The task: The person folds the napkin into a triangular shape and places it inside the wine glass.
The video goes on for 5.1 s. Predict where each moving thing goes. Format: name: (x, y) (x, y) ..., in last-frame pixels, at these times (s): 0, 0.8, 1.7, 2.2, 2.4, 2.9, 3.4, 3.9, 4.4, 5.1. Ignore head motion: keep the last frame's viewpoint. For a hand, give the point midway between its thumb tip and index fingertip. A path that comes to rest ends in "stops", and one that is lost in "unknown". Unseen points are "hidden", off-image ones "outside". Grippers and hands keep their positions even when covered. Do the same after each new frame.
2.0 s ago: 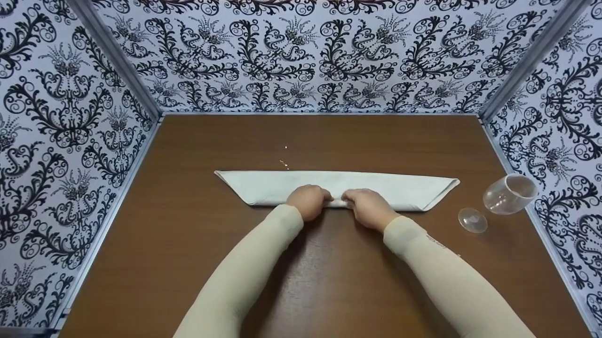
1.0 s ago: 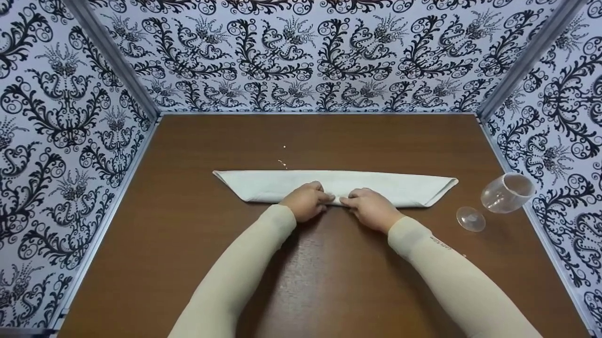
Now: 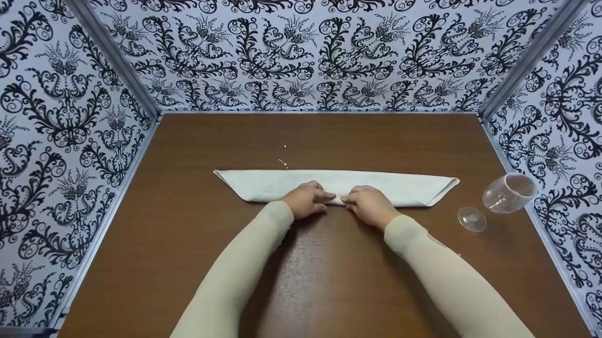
left hand: (334, 206) (328, 200) (330, 205) (331, 204) (331, 203) (331, 204) (332, 202) (326, 196) (324, 197) (331, 204)

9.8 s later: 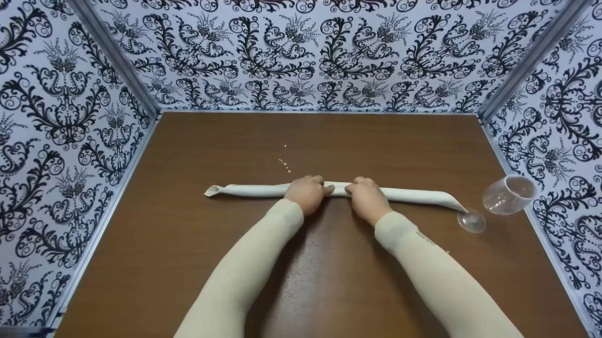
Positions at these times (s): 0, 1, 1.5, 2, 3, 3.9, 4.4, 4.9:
left hand: (333, 194) (328, 190) (329, 193) (326, 189) (314, 195) (309, 195) stops

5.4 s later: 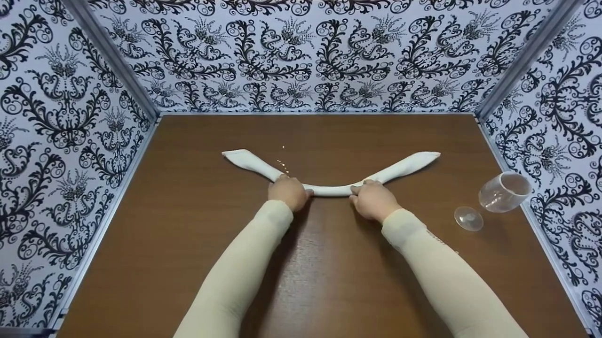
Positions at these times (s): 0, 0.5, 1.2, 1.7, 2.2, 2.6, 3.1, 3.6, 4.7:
left hand: (305, 192) (305, 192) (304, 190) (307, 192) (312, 190) (314, 189) (317, 189) stops

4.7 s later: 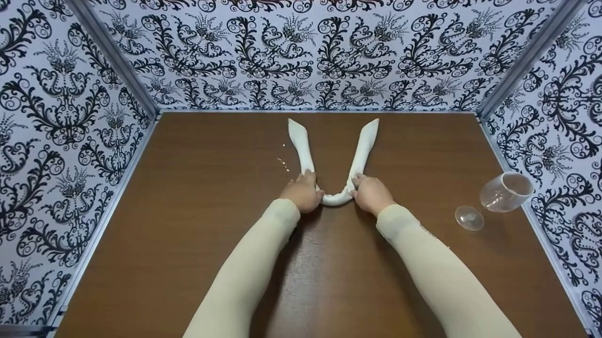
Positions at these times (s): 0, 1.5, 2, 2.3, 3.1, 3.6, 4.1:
white cloth napkin: (336, 199) (342, 188) (342, 181) (339, 171) (331, 164) stops
left hand: (320, 184) (330, 186) (333, 186) (334, 186) stops
right hand: (352, 188) (346, 189) (348, 188) (344, 189) (343, 189) (341, 193) (338, 194)

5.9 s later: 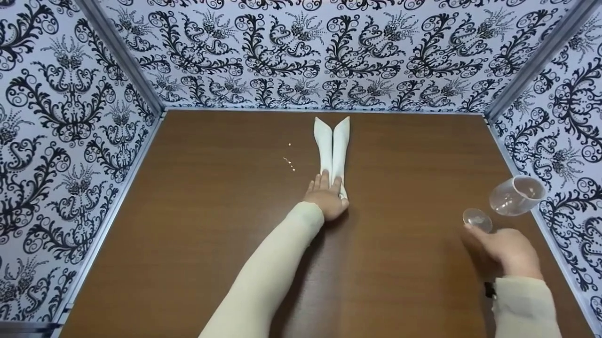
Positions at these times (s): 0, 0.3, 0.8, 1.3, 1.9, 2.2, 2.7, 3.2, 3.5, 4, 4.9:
clear wine glass: (508, 201) (508, 201) (508, 201) (501, 199) (455, 175) (426, 163) (382, 159) (373, 161) stops
right hand: (486, 232) (514, 216) (511, 205) (502, 202) (457, 177) (426, 168) (385, 161) (377, 162) (376, 163) (375, 163) (382, 182)

